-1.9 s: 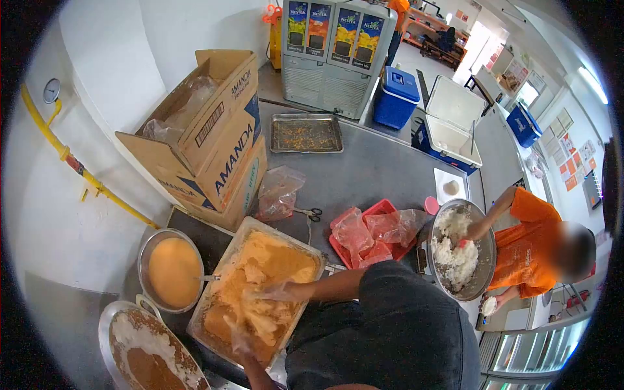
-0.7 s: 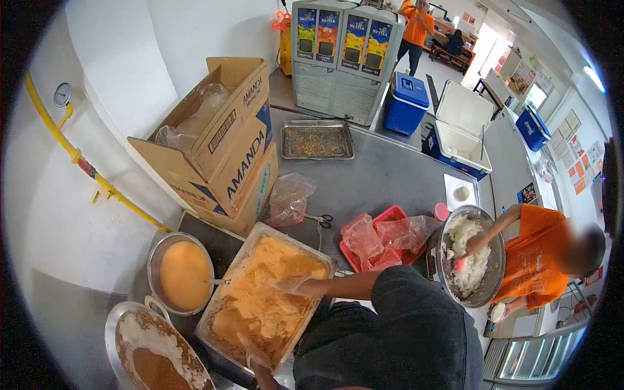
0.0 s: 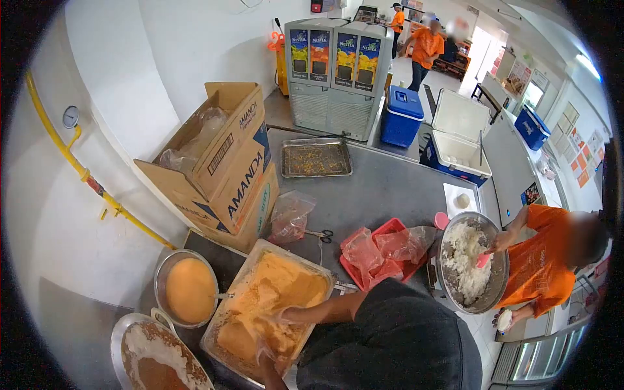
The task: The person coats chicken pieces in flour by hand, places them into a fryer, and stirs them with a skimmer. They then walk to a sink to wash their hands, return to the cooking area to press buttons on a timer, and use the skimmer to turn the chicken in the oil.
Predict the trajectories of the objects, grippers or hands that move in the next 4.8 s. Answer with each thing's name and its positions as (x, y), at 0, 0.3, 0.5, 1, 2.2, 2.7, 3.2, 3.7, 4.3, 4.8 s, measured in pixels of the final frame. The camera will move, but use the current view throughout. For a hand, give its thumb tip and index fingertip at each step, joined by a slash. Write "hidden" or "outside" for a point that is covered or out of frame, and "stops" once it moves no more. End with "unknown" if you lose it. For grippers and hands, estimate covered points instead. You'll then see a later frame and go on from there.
left hand: (271, 337)/(259, 332) (255, 342)/(242, 338) (272, 345)/(259, 340) (266, 345)/(253, 340) (263, 343)/(251, 338) (256, 338)/(244, 333) (249, 315)/(239, 309) (264, 338)/(257, 331) (273, 340)/(265, 337) (251, 346)/(253, 349)
right hand: (273, 319)/(268, 314) (271, 313)/(261, 309) (281, 317)/(276, 311) (279, 298)/(272, 297) (280, 305)/(275, 306) (258, 298)/(255, 291) (248, 309)/(249, 297) (267, 314)/(275, 306) (279, 314)/(277, 311) (281, 282)/(286, 275)

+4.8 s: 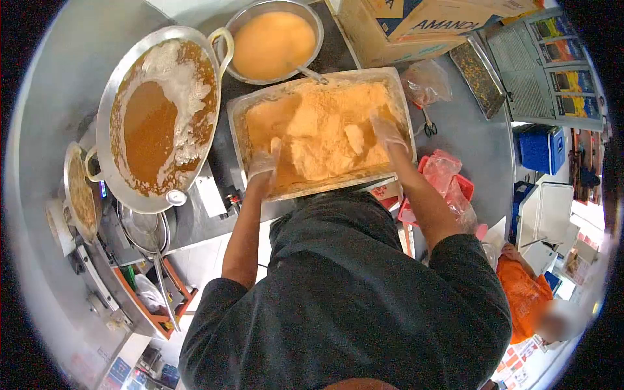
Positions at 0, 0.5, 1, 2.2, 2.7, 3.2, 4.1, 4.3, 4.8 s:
left hand: (280, 144)/(273, 146) (287, 126)/(288, 127) (297, 110)/(289, 109) (298, 135)/(293, 139) (290, 134)/(297, 140) (290, 113)/(283, 115) (284, 132)/(282, 144) (300, 140)/(299, 145) (313, 144)/(310, 141)
right hand: (369, 119)/(374, 118) (347, 108)/(342, 106) (308, 99)/(311, 98) (357, 126)/(350, 118) (348, 126)/(341, 126) (332, 95)/(339, 97) (352, 134)/(347, 126) (344, 137)/(338, 132) (339, 133)/(333, 130)

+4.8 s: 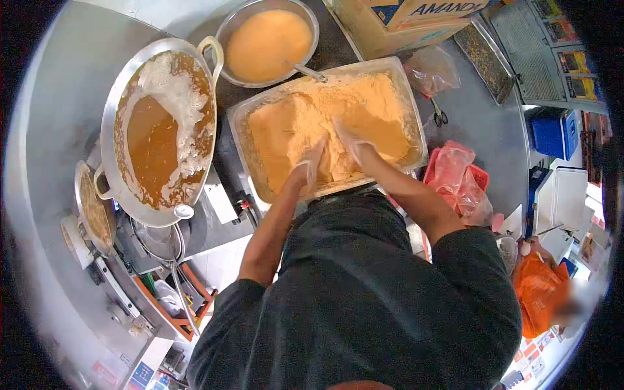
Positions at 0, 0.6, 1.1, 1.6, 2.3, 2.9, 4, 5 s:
left hand: (319, 144)/(316, 141) (301, 113)/(293, 110) (309, 128)/(306, 127) (322, 152)/(313, 136) (302, 145)/(296, 138) (287, 152)/(286, 149) (290, 172)/(286, 166) (282, 155)/(279, 152)
right hand: (345, 130)/(339, 127) (312, 98)/(315, 100) (324, 118)/(332, 115) (340, 131)/(342, 129) (332, 125)/(327, 122) (340, 130)/(338, 117) (375, 140)/(372, 129) (383, 137)/(382, 131)

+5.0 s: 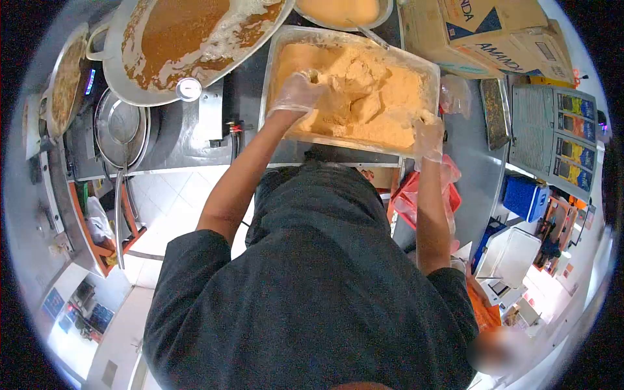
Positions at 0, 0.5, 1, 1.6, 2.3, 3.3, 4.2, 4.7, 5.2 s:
flour-coated chicken pieces: (353, 73) (348, 85) (360, 78) outside (209, 8) hidden hidden hidden hidden
left hand: (325, 84)/(317, 83) (326, 71)/(330, 75) (312, 94)/(311, 94) (298, 116)/(294, 117) (302, 116)/(298, 112) (303, 115)/(297, 111) (301, 116)/(294, 117) (303, 115)/(293, 118) (302, 119)/(299, 114)
right hand: (413, 117)/(412, 112) (362, 113)/(367, 90) (374, 86)/(372, 73) outside (372, 42)/(380, 45) (374, 101)/(374, 85) (376, 109)/(381, 97) (366, 97)/(376, 99) (372, 111)/(383, 104)

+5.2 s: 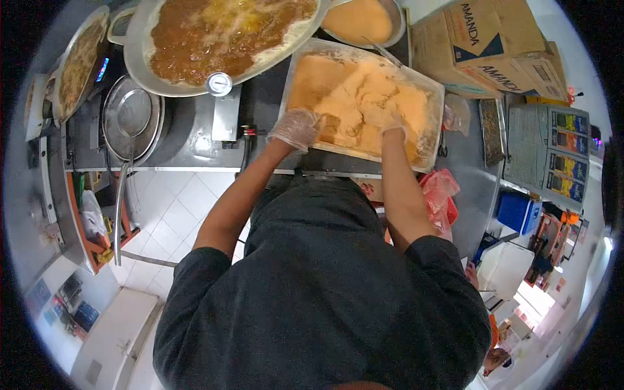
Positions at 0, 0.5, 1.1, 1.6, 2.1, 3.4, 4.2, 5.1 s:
flour-coated chicken pieces: (380, 113) (399, 135) (411, 78) (229, 11) hidden hidden hidden hidden
flour-coated chicken pieces: hidden hidden hidden hidden hidden (372, 123) (402, 140) outside
right hand: (379, 125)/(390, 119) (403, 126)/(413, 119) (431, 83)/(430, 78) outside outside (376, 126)/(377, 115) (405, 132)/(415, 126) outside

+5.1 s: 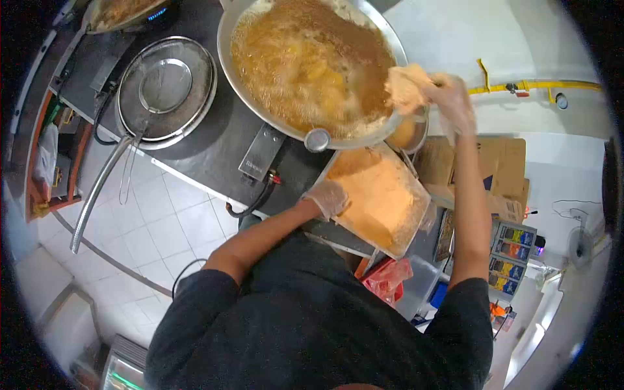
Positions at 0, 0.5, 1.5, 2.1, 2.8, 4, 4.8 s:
flour-coated chicken pieces: (408, 88) (384, 66) hidden hidden hidden hidden hidden
flour-coated chicken piece: hidden hidden (354, 199) (365, 198) (392, 223) hidden hidden
left hand: (346, 203)/(337, 202) (347, 204)/(340, 197) (343, 203)/(339, 197) (349, 205)/(339, 200) (352, 200)/(340, 196) (343, 202)/(330, 192) (345, 197)/(355, 183)
right hand: (426, 90)/(424, 88) (422, 76)/(419, 77) (362, 195)/(364, 192) (364, 203)/(369, 196) (406, 220)/(407, 221) (353, 215)/(360, 214) (361, 206)/(366, 191)

